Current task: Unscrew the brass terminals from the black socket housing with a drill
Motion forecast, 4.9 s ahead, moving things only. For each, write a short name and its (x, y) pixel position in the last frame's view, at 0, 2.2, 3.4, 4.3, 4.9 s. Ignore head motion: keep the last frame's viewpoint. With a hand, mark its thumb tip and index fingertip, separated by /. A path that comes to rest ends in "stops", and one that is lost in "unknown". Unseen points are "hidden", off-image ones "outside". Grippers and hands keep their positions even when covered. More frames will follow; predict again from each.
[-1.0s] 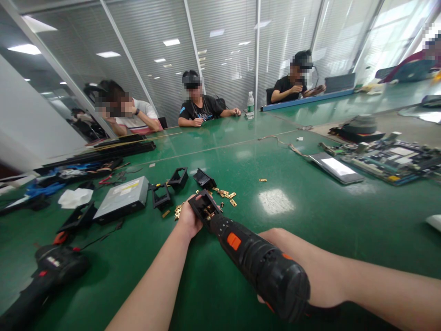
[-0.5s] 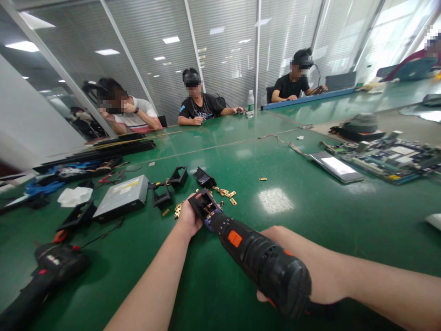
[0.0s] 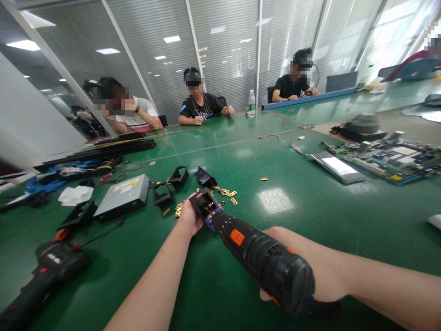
black and orange cordless drill: (263, 257) (262, 260) (266, 252) (268, 244) (267, 248)
right hand: (272, 292)/(277, 280) (269, 301)/(274, 283) (270, 288)/(280, 275) (279, 300)/(271, 276) (277, 300)/(262, 268)

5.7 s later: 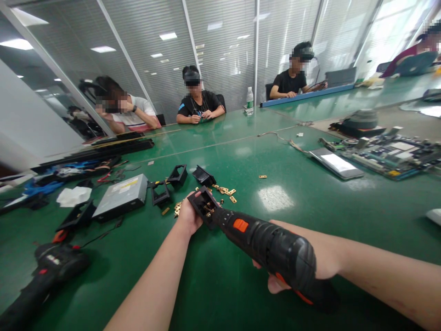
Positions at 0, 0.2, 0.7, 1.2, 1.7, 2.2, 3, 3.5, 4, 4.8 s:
black and orange cordless drill: (265, 245) (266, 245) (265, 249) (264, 251) (264, 253) (263, 251) (264, 252) (264, 254) (263, 255) (261, 260)
right hand: (275, 298)/(261, 268) (273, 302)/(258, 266) (271, 301)/(263, 275) (272, 294)/(283, 273) (275, 295)/(281, 277) (276, 298)/(278, 278) (276, 297)/(285, 278) (279, 305)/(281, 284) (278, 304)/(284, 279) (276, 312)/(280, 282)

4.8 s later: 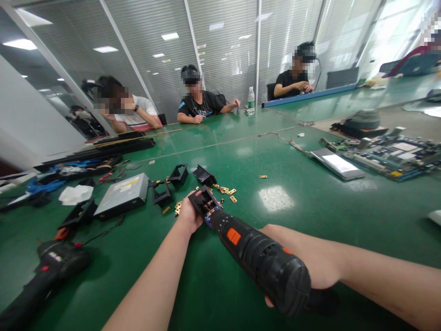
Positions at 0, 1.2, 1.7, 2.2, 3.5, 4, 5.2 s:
black and orange cordless drill: (260, 258) (261, 253) (263, 247) (263, 247) (262, 242) (262, 245) (265, 241)
right hand: (274, 310)/(279, 280) (274, 306)/(280, 284) (278, 310)/(268, 273) (276, 309)/(263, 271) (280, 308)/(263, 275) (279, 314)/(260, 276) (283, 312)/(272, 278)

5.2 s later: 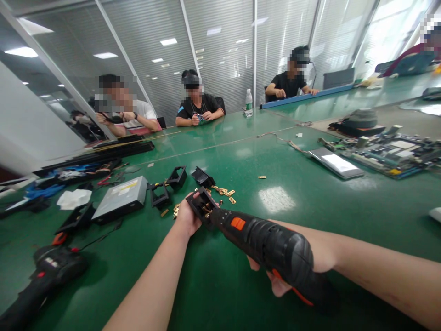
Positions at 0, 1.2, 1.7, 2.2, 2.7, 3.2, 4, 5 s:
black and orange cordless drill: (263, 242) (266, 217) (267, 218) (267, 224) (263, 238) stops
right hand: (282, 316)/(271, 281) (277, 252)/(248, 233) (270, 261)/(241, 228) (271, 268)/(240, 200) (265, 293)/(235, 206) (266, 278)/(233, 206) (267, 273)/(237, 206) (266, 273)/(237, 206)

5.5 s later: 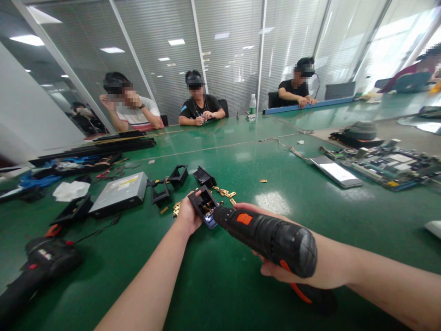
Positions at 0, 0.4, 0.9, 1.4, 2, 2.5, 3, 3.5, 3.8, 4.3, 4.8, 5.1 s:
black and orange cordless drill: (269, 236) (268, 236) (269, 236) (268, 237) (268, 237) (268, 238) (270, 241) (267, 243) (265, 250) (267, 241) stops
right hand: (270, 277)/(242, 206) (269, 278)/(241, 205) (269, 275)/(243, 205) (271, 277)/(242, 206) (271, 279)/(242, 205) (271, 279)/(243, 204) (268, 278)/(241, 207) (267, 291)/(242, 205) (266, 306)/(237, 207) (264, 277)/(247, 250) (263, 282)/(272, 267) (262, 284)/(260, 266)

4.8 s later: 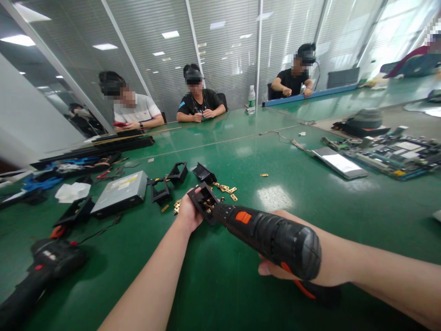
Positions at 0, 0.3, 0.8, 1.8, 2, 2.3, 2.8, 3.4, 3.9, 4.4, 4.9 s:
right hand: (265, 279)/(273, 263) (264, 281)/(261, 263) (265, 277)/(260, 265) (264, 283)/(265, 264) (262, 275)/(264, 261) (263, 283)/(265, 264) (262, 282)/(263, 261) (265, 277)/(259, 256) (265, 282)/(270, 270) (267, 278)/(274, 270) (271, 276)/(272, 267)

